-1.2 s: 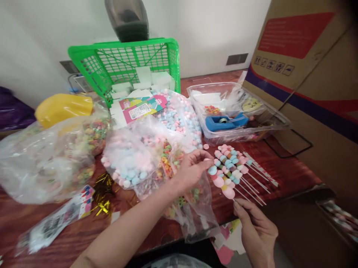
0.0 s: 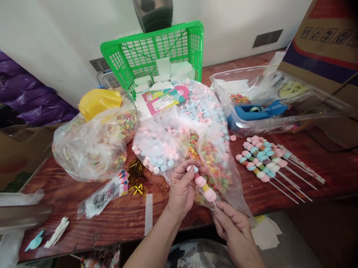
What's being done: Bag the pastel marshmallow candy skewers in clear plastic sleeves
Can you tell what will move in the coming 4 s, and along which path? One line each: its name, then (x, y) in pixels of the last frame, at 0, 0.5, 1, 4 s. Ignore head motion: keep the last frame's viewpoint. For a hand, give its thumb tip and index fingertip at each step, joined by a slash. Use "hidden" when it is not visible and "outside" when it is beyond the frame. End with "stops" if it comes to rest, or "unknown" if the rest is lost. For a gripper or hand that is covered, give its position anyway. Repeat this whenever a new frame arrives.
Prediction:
pastel marshmallow candy skewer: (204, 187) (208, 189) (204, 193) (198, 200)
left hand: (195, 168)/(196, 163) (197, 170)/(197, 165) (192, 165)/(192, 167) (122, 203)/(121, 208)
right hand: (215, 208)/(206, 205) (223, 212)/(215, 205) (217, 218)/(209, 206) (218, 220)/(210, 211)

